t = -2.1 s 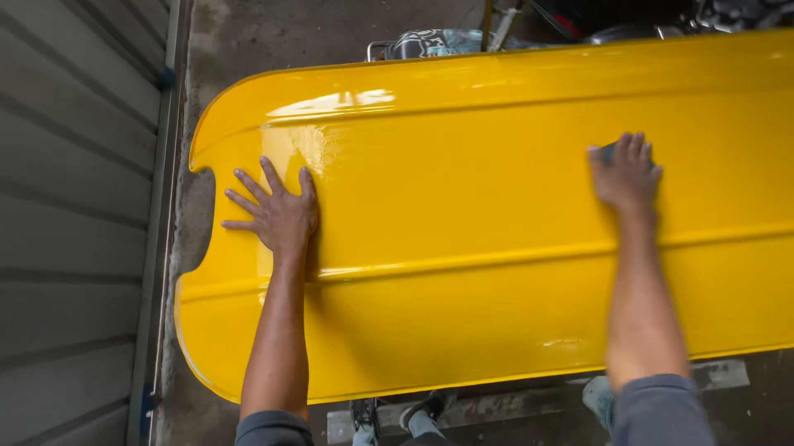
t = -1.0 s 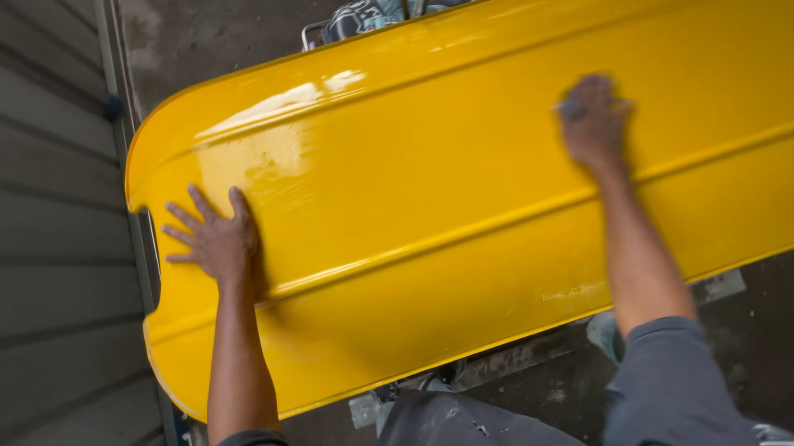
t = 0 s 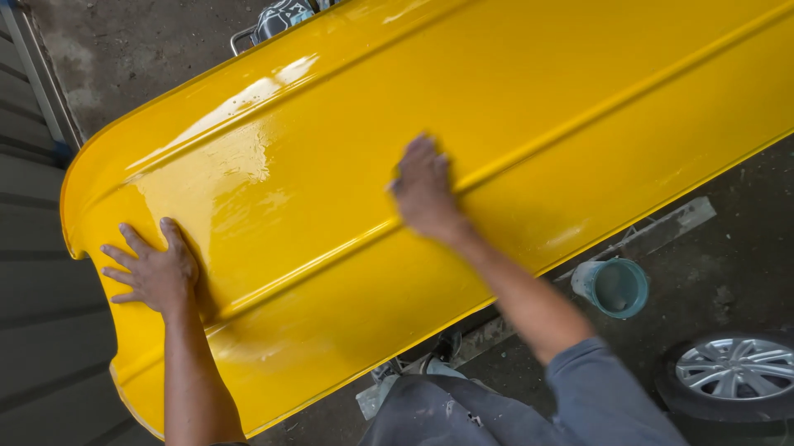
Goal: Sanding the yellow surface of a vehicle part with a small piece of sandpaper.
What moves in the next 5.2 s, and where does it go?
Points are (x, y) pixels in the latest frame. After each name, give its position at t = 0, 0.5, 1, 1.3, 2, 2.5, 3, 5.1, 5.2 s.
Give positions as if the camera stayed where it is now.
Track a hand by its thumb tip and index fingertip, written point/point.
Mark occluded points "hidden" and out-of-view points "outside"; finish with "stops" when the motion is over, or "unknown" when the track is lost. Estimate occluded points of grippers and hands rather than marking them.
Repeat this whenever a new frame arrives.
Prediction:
small dark blue-green piece of sandpaper: (412, 170) (416, 163) (419, 164) (504, 107) (578, 54) outside outside (585, 64) (648, 53)
left hand: (165, 222)/(120, 228) (163, 218)/(117, 226) (162, 210)/(112, 215) (222, 222)/(160, 219) (458, 88)/(405, 71) (346, 145)/(299, 148) (342, 146)/(292, 149) (387, 118)/(339, 125) (406, 111)/(354, 112)
right hand: (387, 188)/(403, 152) (410, 167)/(427, 127) (400, 187)/(416, 142) (477, 105)/(512, 74) (564, 68)/(578, 28) (570, 16)/outside outside (567, 82)/(579, 42) (603, 73)/(603, 58)

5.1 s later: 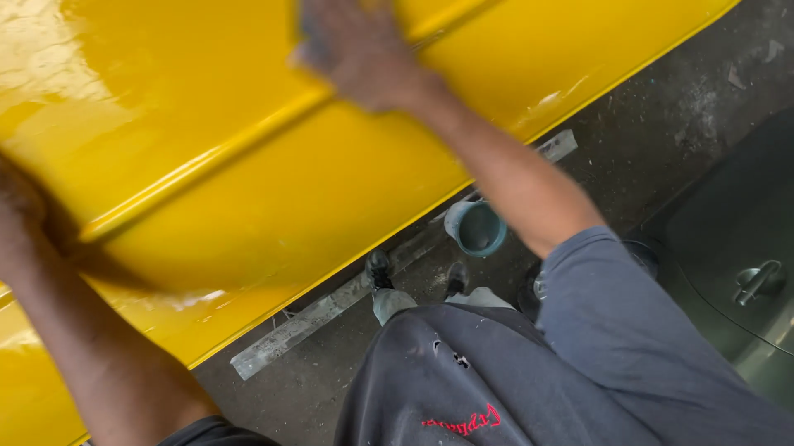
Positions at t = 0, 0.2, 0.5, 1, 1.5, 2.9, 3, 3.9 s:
small dark blue-green piece of sandpaper: (325, 30) (416, 14) outside outside outside outside outside outside
left hand: (63, 113)/outside (81, 103)/(2, 107) outside outside outside outside outside outside
right hand: (306, 55)/outside (363, 40)/(374, 19) (416, 21)/outside outside outside outside outside outside

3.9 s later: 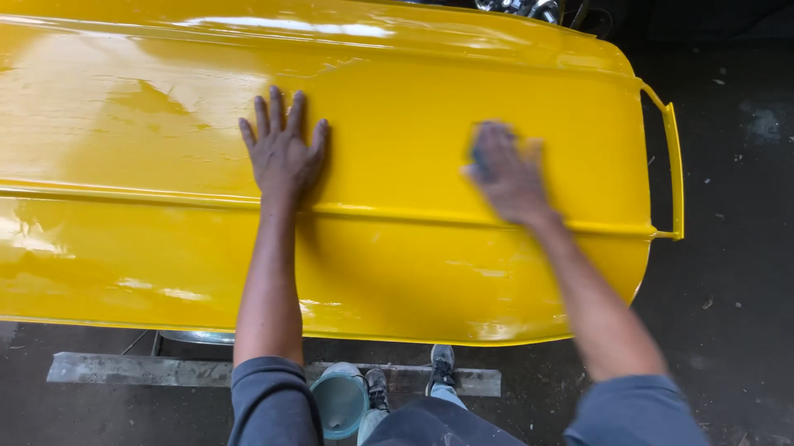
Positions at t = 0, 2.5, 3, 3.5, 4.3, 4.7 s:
small dark blue-green piece of sandpaper: (489, 150) hidden hidden (537, 173) (483, 222) (281, 191)

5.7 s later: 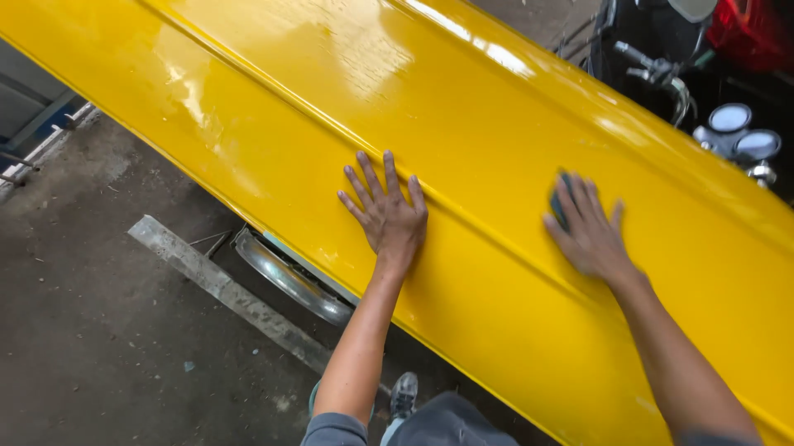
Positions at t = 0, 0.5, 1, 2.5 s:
small dark blue-green piece of sandpaper: (568, 202) (523, 223) (492, 217) (500, 108)
left hand: (413, 176)/(383, 146) (416, 176)/(387, 147) (414, 174)/(384, 144) (428, 180)/(400, 148)
right hand: (539, 209)/(554, 169) (505, 240)/(507, 196) (478, 231)/(475, 187) (493, 122)/(515, 84)

